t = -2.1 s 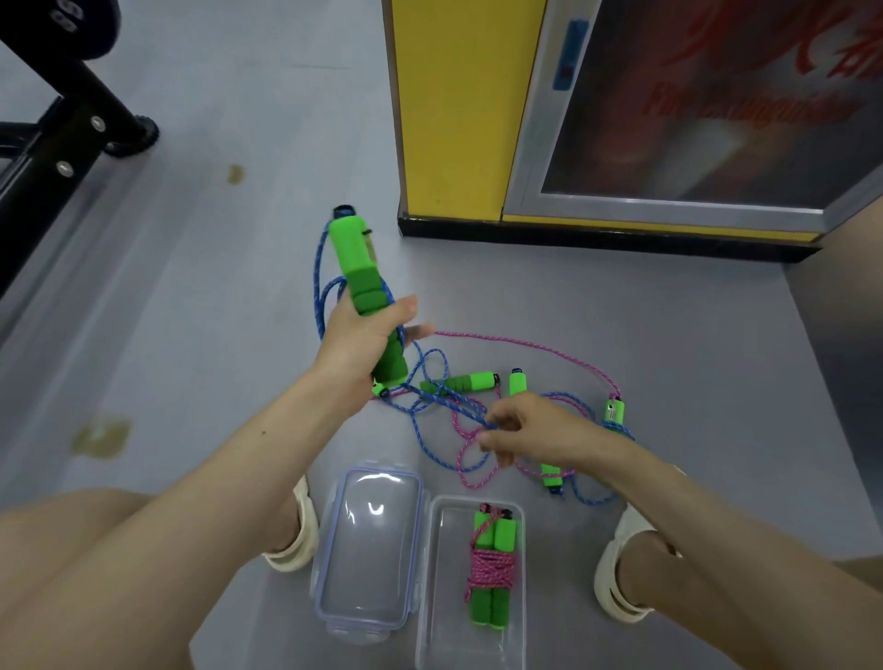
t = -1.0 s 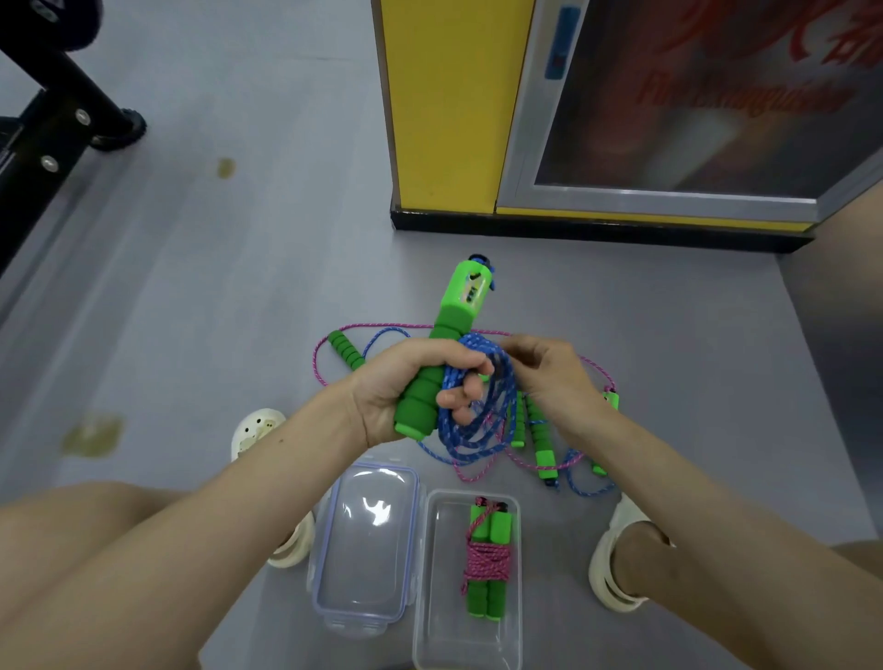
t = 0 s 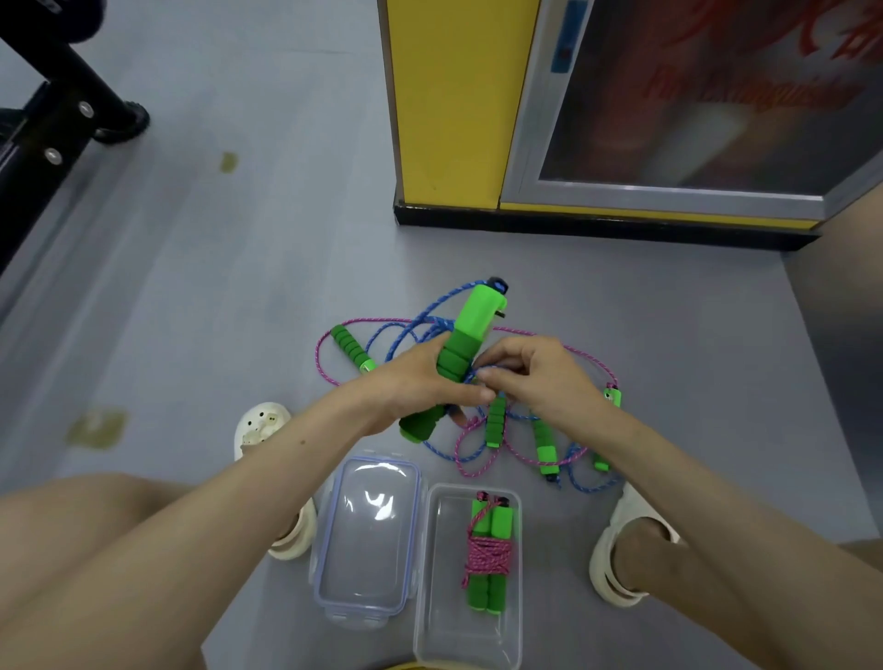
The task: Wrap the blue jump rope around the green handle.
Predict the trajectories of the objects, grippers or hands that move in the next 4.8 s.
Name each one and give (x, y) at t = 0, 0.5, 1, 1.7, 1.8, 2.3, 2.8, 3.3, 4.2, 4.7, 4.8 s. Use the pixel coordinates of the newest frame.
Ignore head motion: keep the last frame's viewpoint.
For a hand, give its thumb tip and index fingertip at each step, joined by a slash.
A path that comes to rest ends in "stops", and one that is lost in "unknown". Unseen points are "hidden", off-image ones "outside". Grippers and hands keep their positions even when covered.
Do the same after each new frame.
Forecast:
blue jump rope with green handles: (458, 354) (451, 348) (390, 301) (426, 326) (436, 344) (434, 351) (387, 302) (352, 304) (386, 312) (451, 348) (488, 372)
left hand: (494, 397)/(488, 373) (485, 375)/(480, 386) (418, 268)/(437, 267) (467, 371)/(442, 338) (466, 401)/(452, 360) (461, 403)/(455, 395) (418, 298)/(461, 280) (386, 299)/(385, 282) (421, 314)/(399, 324) (465, 343)/(460, 346) (480, 360)/(474, 361)
right hand: (476, 373)/(470, 370) (491, 346)/(479, 339) (468, 360)/(465, 394) (453, 359)/(451, 382) (452, 364)/(447, 390) (459, 365)/(464, 355) (482, 332)/(477, 365) (466, 431)/(462, 389) (592, 284)/(610, 279) (539, 313)/(527, 313) (509, 341)/(504, 325)

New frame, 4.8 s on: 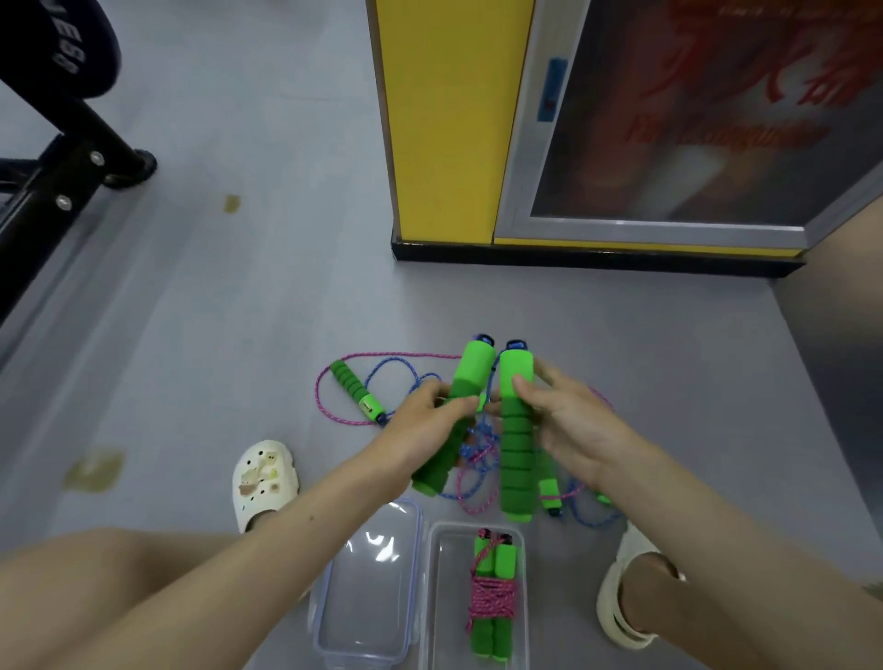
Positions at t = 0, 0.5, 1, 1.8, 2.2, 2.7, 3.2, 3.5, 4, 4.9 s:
blue jump rope with green handles: (486, 410) (491, 414) (503, 416) (500, 437) (501, 441) (504, 421) (502, 414) (493, 418) (496, 417) (476, 389)
left hand: (477, 399)/(472, 400) (474, 398)/(487, 378) (474, 386)/(502, 379) (478, 365)/(488, 386) (478, 368)/(491, 394) (515, 429)/(514, 410) (519, 435)/(512, 403) (518, 447)/(506, 404) (509, 449)/(517, 429) (490, 411)/(507, 401)
right hand: (506, 380)/(501, 363) (500, 377)/(497, 359) (495, 370)/(499, 359) (460, 404)/(486, 374) (465, 406)/(487, 377) (501, 360)/(495, 369) (522, 349)/(497, 359) (510, 348)/(494, 358) (527, 330)/(510, 345) (513, 390)/(495, 369)

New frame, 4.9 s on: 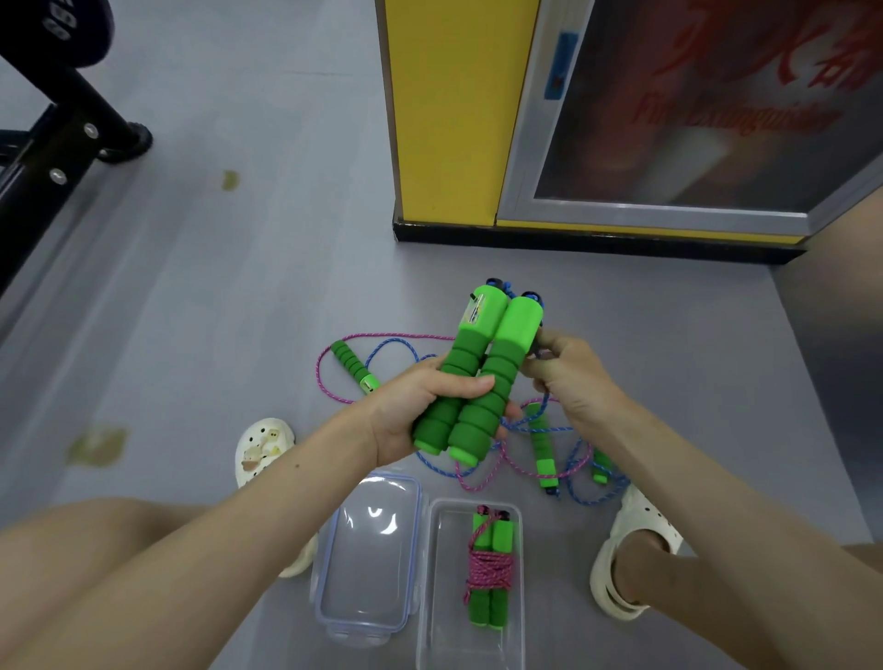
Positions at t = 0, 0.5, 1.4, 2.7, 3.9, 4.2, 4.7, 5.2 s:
blue jump rope with green handles: (480, 366) (478, 368) (456, 355) (463, 346) (495, 369) (495, 362) (487, 353) (487, 343)
left hand: (495, 387)/(511, 377) (494, 385)/(509, 374) (478, 364)/(482, 356) (482, 375)/(466, 348) (501, 352)/(512, 373) (510, 358)/(515, 360) (504, 383)/(501, 347) (492, 381)/(479, 321)
right hand: (516, 368)/(499, 347) (519, 348)/(542, 337) (539, 342)/(544, 335) (506, 364)/(492, 380) (503, 330)/(523, 364) (508, 320)/(510, 368) (505, 356)/(502, 369) (529, 345)/(533, 389)

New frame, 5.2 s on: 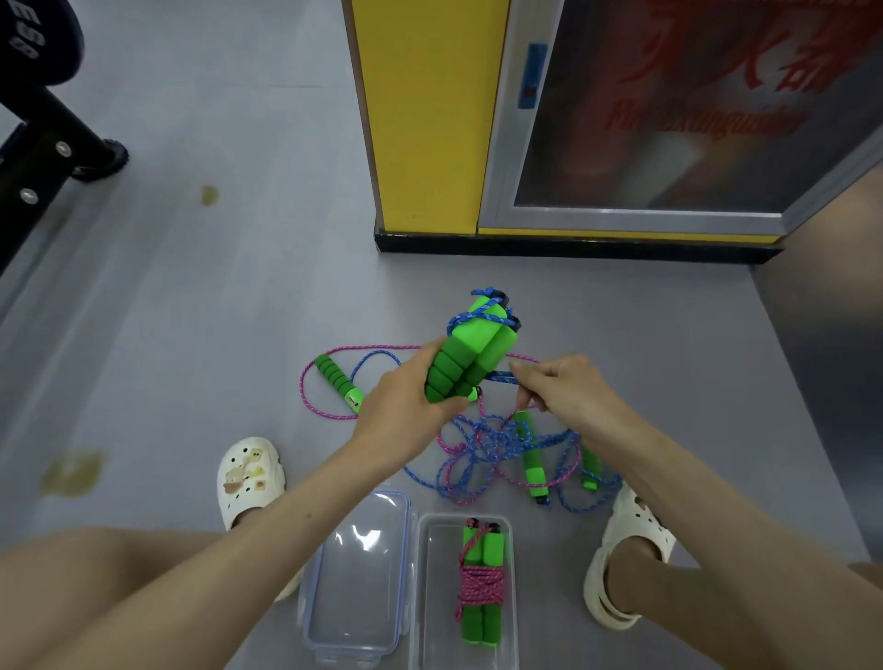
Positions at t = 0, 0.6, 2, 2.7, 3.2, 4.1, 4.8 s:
blue jump rope with green handles: (465, 356) (470, 362) (454, 358) (463, 353) (443, 347) (473, 356) (459, 351)
left hand: (470, 396)/(456, 334) (409, 425)/(438, 335) (470, 395)/(449, 363) (459, 378)/(447, 343) (426, 375)/(419, 345) (484, 368)/(458, 329) (466, 392)/(447, 358)
right hand: (507, 357)/(513, 402) (482, 378)/(481, 407) (488, 368)/(480, 381) (486, 367)/(471, 385) (482, 378)/(461, 384) (485, 339)/(490, 381) (473, 396)/(476, 405)

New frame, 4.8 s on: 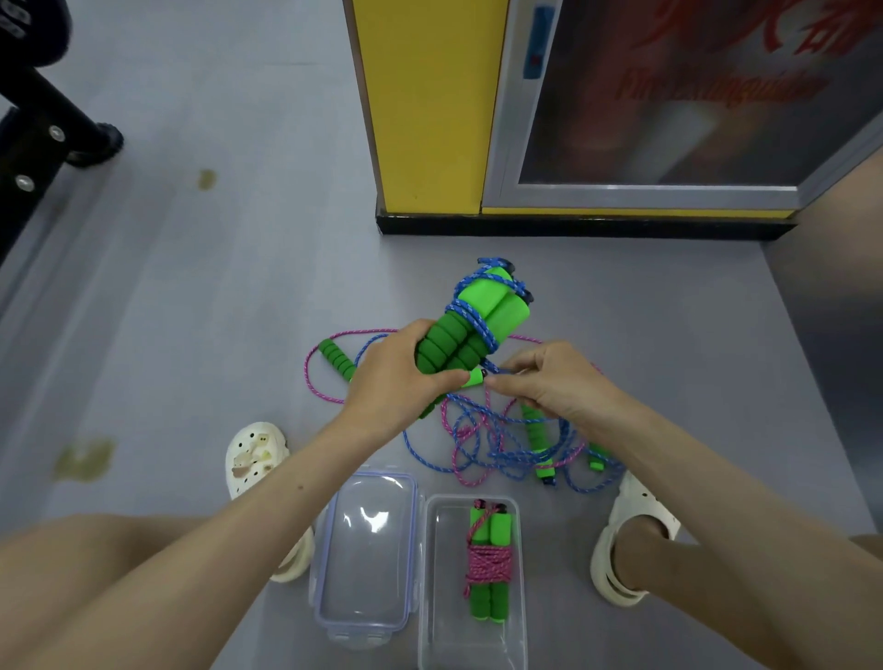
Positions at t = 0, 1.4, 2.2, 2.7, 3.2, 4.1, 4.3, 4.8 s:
blue jump rope with green handles: (465, 332) (463, 329) (488, 343) (462, 350) (443, 333) (408, 319) (347, 312) (368, 318)
left hand: (473, 373)/(452, 339) (431, 383)/(427, 343) (502, 383)/(476, 316) (477, 374)/(472, 354) (458, 364)/(435, 316) (430, 346)/(408, 318) (378, 330)/(356, 315) (396, 343)/(369, 322)
right hand: (480, 377)/(483, 387) (478, 356)/(460, 373) (487, 324)/(497, 367) (477, 333)/(477, 371) (502, 352)/(484, 370) (526, 379)/(505, 377) (562, 407)/(537, 412) (541, 406)/(546, 380)

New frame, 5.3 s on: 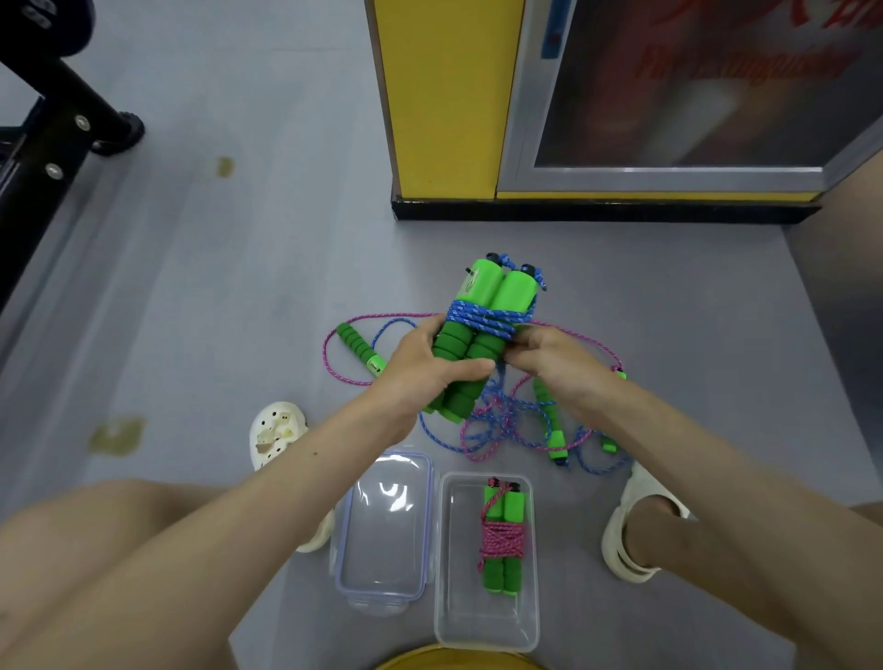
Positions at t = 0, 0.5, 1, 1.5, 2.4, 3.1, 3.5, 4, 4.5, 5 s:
blue jump rope with green handles: (479, 332) (488, 333) (479, 326) (484, 327) (481, 333) (468, 321) (477, 324) (502, 323) (493, 320) (483, 325)
left hand: (490, 370)/(474, 331) (497, 373)/(478, 334) (469, 355)/(459, 317) (438, 380)/(457, 317) (491, 350)/(479, 348) (473, 344)/(442, 320) (468, 348)/(447, 322) (483, 381)/(481, 333) (498, 345)/(486, 330) (486, 366)/(477, 325)
right hand: (498, 362)/(474, 346) (513, 361)/(511, 375) (502, 359)/(493, 383) (494, 357)/(479, 371) (495, 323)/(490, 365) (485, 370)/(477, 385) (491, 357)/(472, 370) (488, 332)/(487, 371) (493, 312)/(477, 358) (497, 365)/(489, 371)

